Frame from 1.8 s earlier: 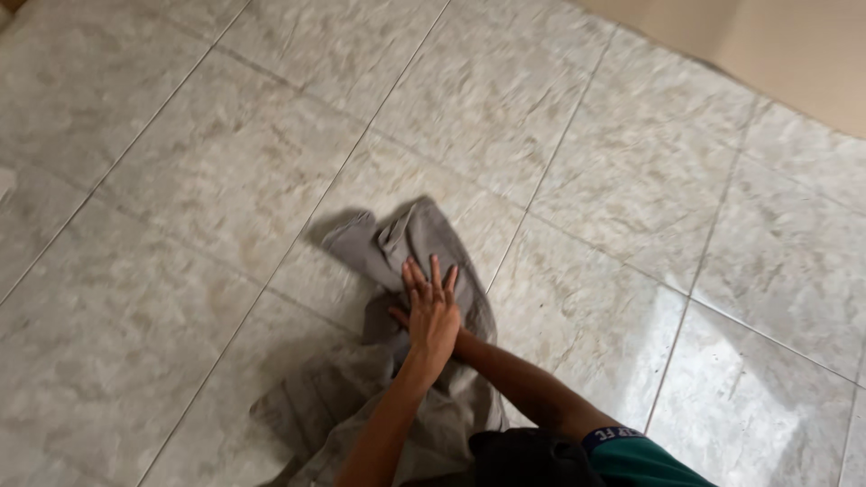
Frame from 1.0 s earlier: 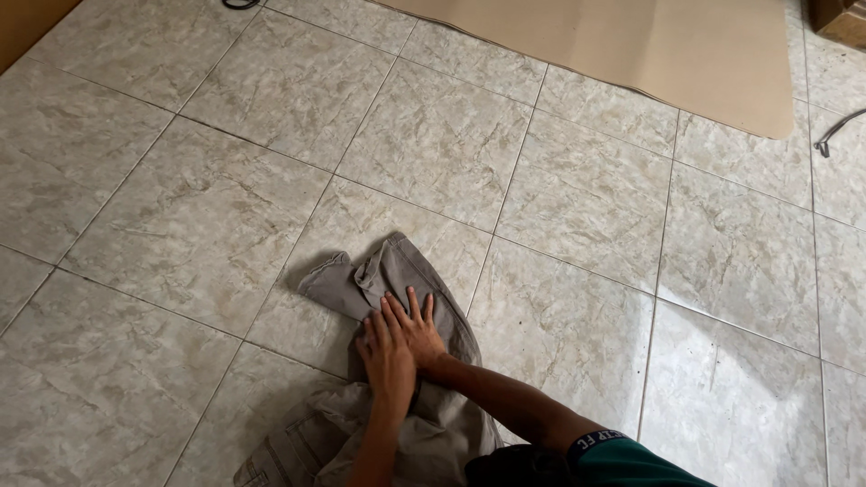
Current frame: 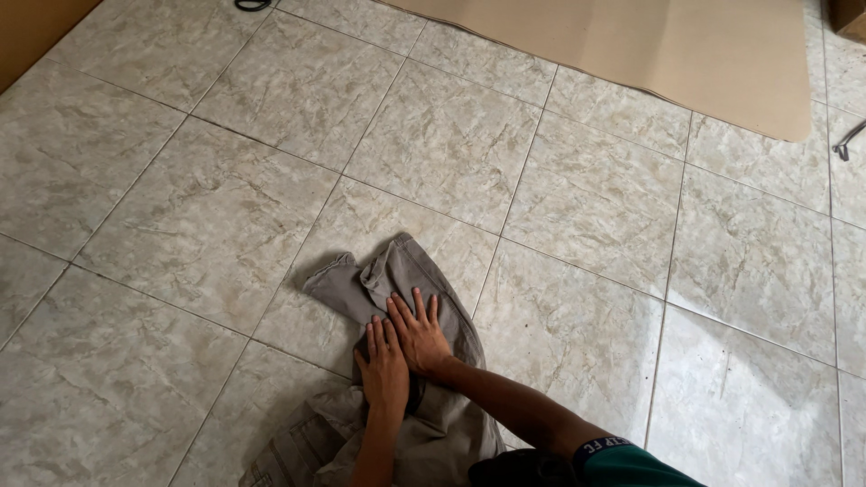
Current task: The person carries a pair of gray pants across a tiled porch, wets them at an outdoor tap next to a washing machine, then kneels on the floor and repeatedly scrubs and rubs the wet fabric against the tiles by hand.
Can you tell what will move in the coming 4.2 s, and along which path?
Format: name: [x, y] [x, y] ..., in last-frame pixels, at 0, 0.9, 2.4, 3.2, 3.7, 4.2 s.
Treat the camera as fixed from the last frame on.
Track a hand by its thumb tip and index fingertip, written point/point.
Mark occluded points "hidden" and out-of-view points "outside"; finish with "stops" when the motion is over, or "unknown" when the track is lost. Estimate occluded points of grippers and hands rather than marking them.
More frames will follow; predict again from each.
gray pants: [392, 379] [389, 393] [363, 351] [307, 315] [294, 323] [273, 341]
left hand: [401, 346]/[386, 316] [409, 400]/[382, 371] [304, 365]/[308, 353] [259, 306]/[258, 306] [274, 299]/[270, 295] [230, 353]/[228, 356]
right hand: [377, 335]/[373, 296] [355, 334]/[362, 286] [376, 317]/[379, 275] [308, 272]/[302, 224] [302, 285]/[309, 241] [286, 285]/[290, 246]

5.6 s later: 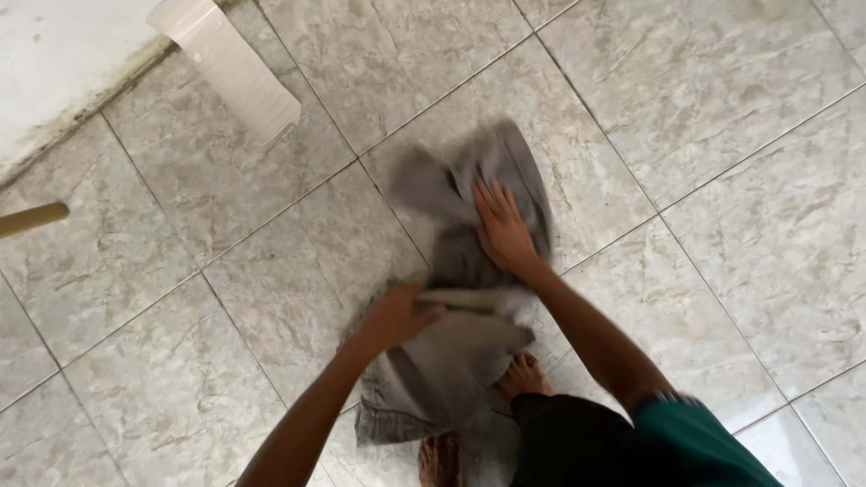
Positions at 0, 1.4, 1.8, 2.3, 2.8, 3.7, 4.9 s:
gray pants: [460, 291] [493, 261] [423, 231] [413, 230] [387, 186] [376, 175] [411, 181]
white paper strip: [230, 68] [230, 68] [230, 68] [230, 68] [230, 68] [230, 68] [197, 144]
left hand: [445, 309]/[422, 282] [460, 302]/[476, 288] [386, 267]/[381, 259] [377, 211]/[375, 210] [358, 209]/[356, 209] [373, 203]/[366, 212] [228, 226]/[219, 218]
right hand: [467, 217]/[461, 168] [517, 242]/[550, 192] [459, 199]/[452, 148] [456, 201]/[468, 158] [381, 86]/[383, 29] [363, 94]/[346, 32] [416, 47]/outside

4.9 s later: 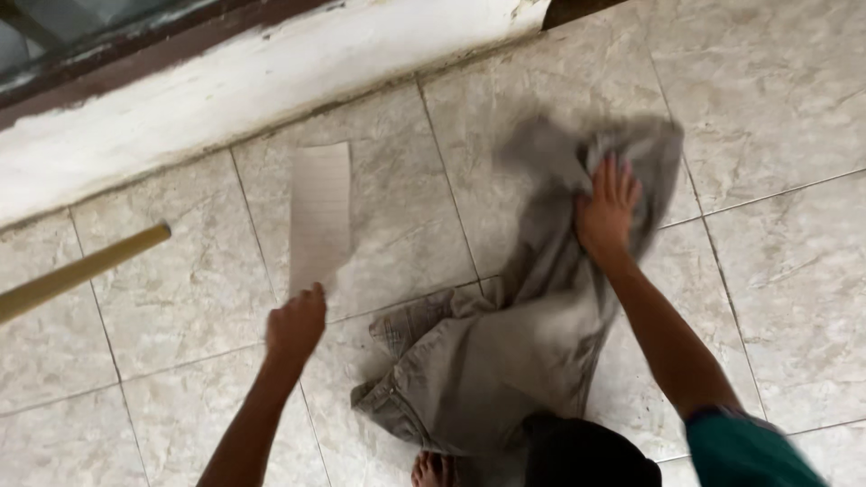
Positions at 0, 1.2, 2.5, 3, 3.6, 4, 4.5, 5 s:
gray pants: [521, 311] [520, 331] [381, 310] [360, 290] [352, 337] [292, 356] [366, 340] [391, 278]
white paper strip: [321, 216] [344, 245] [203, 163] [515, 127] stops
left hand: [324, 297]/[317, 286] [378, 273]/[364, 267] [237, 207]/[214, 187] [339, 300]/[337, 282] [320, 387]/[306, 381] [315, 432]/[300, 429] [325, 407]/[312, 405] [329, 369]/[327, 365]
right hand: [570, 182]/[599, 139] [568, 230]/[603, 202] [320, 302]/[287, 287] [307, 289]/[258, 286] [315, 418]/[279, 429] [185, 416]/[128, 407] [325, 351]/[276, 351] [367, 267]/[348, 239]

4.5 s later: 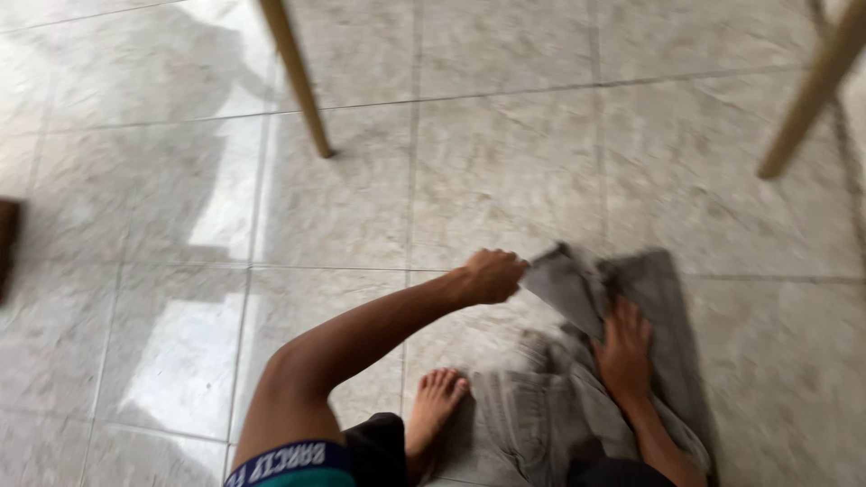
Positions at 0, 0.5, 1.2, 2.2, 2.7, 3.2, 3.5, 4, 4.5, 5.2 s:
gray pants: [589, 379] [612, 376] outside [622, 417] outside [685, 468] outside [623, 432] [644, 391] [603, 316]
left hand: [515, 289]/[518, 274] [545, 297]/[546, 292] [610, 366]/[629, 315] [524, 310]/[529, 304] [608, 401]/[646, 352] [581, 369]/[630, 366] [591, 383]/[648, 366] [560, 347]/[612, 358] [504, 298]/[536, 249] [426, 227]/[437, 168]
right hand: [582, 324]/[604, 284] [636, 361]/[676, 353] [796, 419]/outside [606, 331]/[650, 295] outside [764, 391]/[830, 375] outside [642, 398]/[698, 376] [733, 320]/[755, 320] [659, 313]/[698, 289]

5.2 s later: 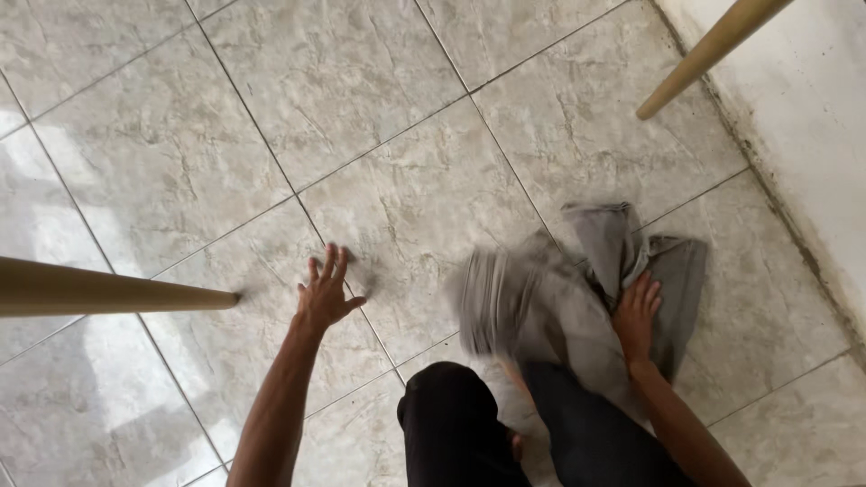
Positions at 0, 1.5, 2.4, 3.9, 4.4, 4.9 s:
gray pants: [575, 304] [479, 164] [467, 68] [429, 21] outside outside
left hand: [371, 304]/[345, 241] [373, 78]/[361, 65] [366, 159]/[368, 102] [281, 14]/outside [243, 14]/[259, 8] outside
right hand: [616, 276]/[640, 248] [490, 109]/[473, 79] [476, 75]/[461, 44] [461, 2]/outside outside outside

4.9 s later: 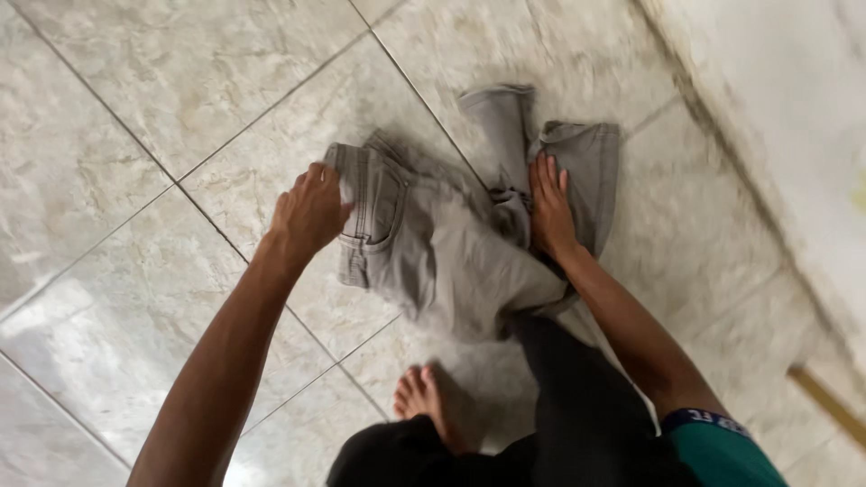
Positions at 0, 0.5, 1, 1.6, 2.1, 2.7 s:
gray pants: [474, 230] [434, 225] [458, 170] [401, 104] [427, 143] [370, 186]
left hand: [346, 205]/[331, 177] [363, 307]/[372, 268] [393, 313]/[397, 297] [348, 211]/[301, 147] [363, 228]/[301, 186] [357, 233]/[308, 192]
right hand: [526, 187]/[525, 138] [388, 156]/[358, 140] [426, 60]/[400, 27] outside [371, 40]/[337, 11] [276, 140]/[227, 119]

